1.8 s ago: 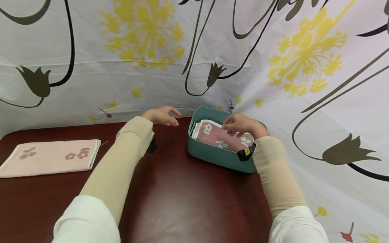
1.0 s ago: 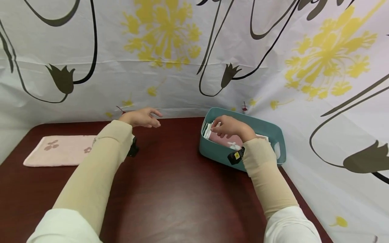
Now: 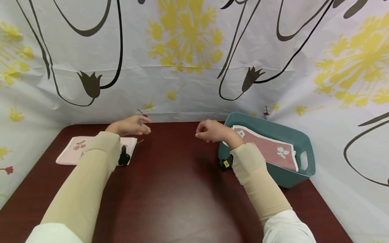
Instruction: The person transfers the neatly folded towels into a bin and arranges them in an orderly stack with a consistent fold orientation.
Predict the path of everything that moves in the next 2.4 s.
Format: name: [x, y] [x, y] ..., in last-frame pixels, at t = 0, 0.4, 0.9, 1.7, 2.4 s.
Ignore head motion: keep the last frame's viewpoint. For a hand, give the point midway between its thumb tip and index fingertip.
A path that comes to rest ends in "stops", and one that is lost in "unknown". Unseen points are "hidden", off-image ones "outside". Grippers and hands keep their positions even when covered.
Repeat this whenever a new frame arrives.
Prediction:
left hand: [154, 127] [142, 130] [124, 135] [101, 141] [85, 146]
right hand: [200, 135] [189, 140] [173, 144] [154, 148] [143, 151]

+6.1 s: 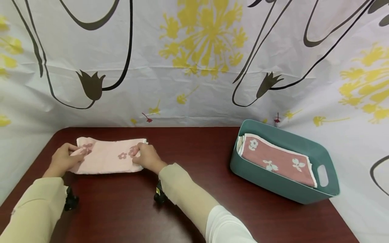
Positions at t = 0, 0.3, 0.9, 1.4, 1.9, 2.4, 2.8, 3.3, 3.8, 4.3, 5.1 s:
light pink folded floral towel: [108, 157] [113, 152] [123, 146] [140, 138] [163, 131] [184, 127] [202, 126] [224, 127] [248, 132] [267, 139] [284, 148]
left hand: [85, 153] [88, 149] [97, 142] [113, 134] [137, 123] [160, 117] [178, 115] [200, 114] [224, 119] [243, 125] [260, 135]
right hand: [138, 158] [143, 154] [157, 148] [175, 142] [197, 138] [221, 134] [238, 134] [262, 137] [285, 143] [306, 150] [322, 158]

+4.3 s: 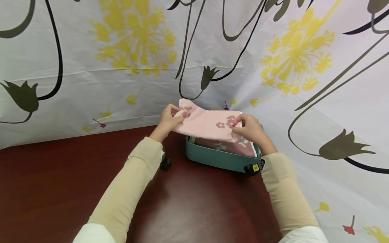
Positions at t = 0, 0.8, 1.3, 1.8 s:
light pink folded floral towel: [208, 124] [225, 130] [226, 132] hidden
left hand: [185, 114] [203, 121] [208, 125] unknown
right hand: [238, 127] [253, 132] [252, 132] unknown

